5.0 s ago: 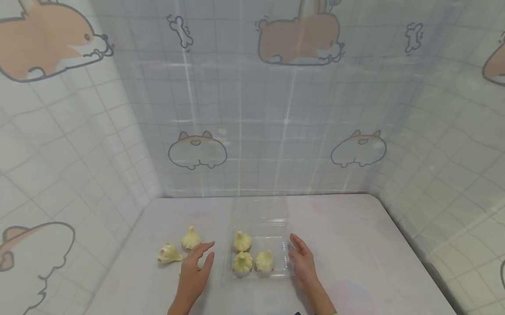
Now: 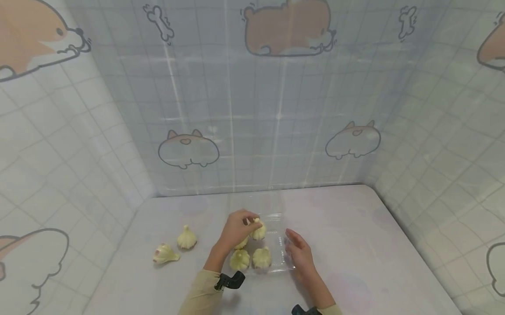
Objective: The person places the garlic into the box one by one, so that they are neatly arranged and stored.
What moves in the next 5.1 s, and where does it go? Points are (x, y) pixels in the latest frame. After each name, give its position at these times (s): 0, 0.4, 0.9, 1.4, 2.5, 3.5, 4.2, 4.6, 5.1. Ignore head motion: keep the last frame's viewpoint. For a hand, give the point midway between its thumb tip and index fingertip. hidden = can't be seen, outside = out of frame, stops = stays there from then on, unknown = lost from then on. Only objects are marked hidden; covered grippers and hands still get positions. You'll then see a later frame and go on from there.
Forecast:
left hand: (253, 223) (254, 227) (254, 229) (254, 231) (252, 229) (208, 216) (180, 220) (182, 225) (183, 229)

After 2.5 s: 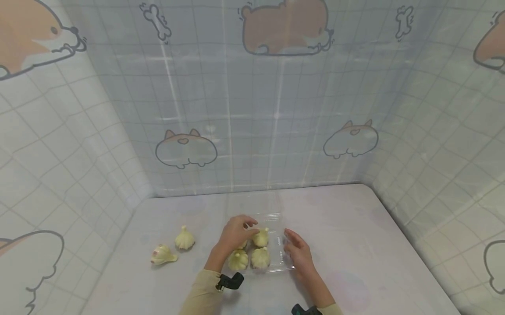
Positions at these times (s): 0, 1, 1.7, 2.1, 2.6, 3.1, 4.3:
garlic bulb: (185, 239) (185, 239) (185, 239) (185, 239) (189, 240) (192, 239) (216, 224)
left hand: (251, 229) (206, 217) (178, 221) (181, 225) (181, 229) (184, 231) (212, 215)

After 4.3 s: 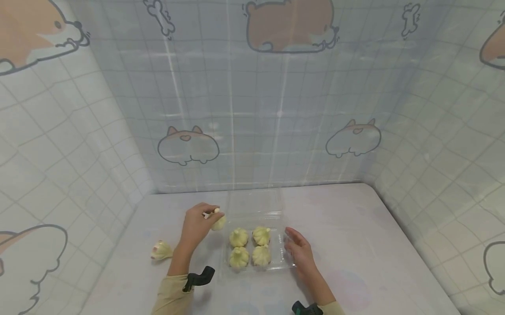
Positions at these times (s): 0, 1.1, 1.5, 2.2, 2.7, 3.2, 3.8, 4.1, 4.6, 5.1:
garlic bulb: (218, 221) (260, 221) (274, 221) (280, 226) (278, 229) (277, 231) stops
left hand: (214, 213) (257, 212) (272, 214) (278, 219) (277, 222) (276, 225) (275, 226) (274, 228) (274, 229) (272, 225)

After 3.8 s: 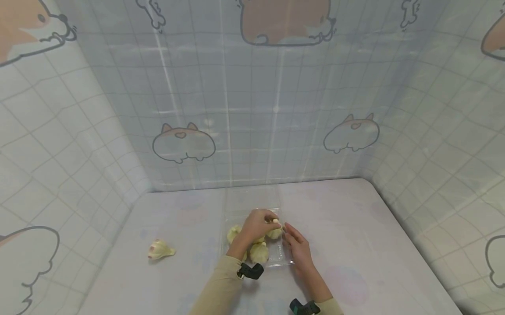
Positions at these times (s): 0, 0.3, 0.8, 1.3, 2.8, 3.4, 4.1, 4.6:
left hand: (273, 224) (272, 225) (272, 227) (269, 223) (197, 226) (163, 233) (152, 241) (155, 246)

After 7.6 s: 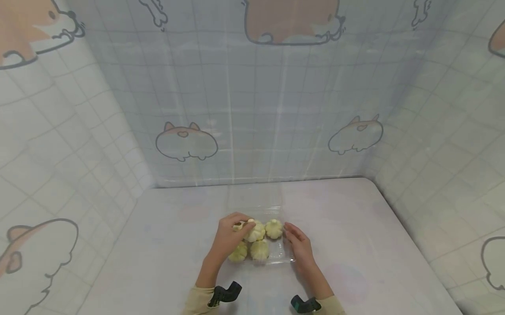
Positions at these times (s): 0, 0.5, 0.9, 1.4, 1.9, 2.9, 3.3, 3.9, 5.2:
garlic bulb with purple marks: (254, 231) (272, 237) (279, 243) (281, 247) (277, 248) (276, 251) stops
left hand: (248, 226) (266, 231) (277, 237) (278, 242) (276, 243) (274, 245) (272, 250) (272, 248) (238, 225)

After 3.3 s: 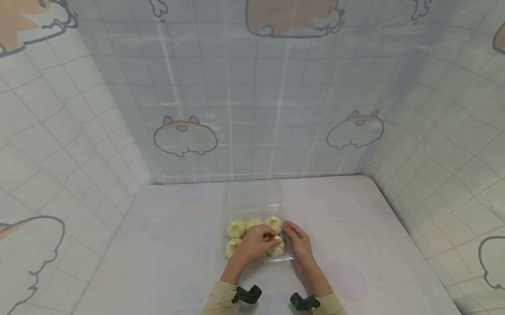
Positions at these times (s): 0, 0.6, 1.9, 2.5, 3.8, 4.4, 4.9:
left hand: (274, 242) (274, 240) (240, 218) (223, 203) (215, 202) (215, 195) (213, 200)
right hand: (281, 226) (281, 226) (279, 225) (281, 204) (276, 196) (279, 190) (281, 194)

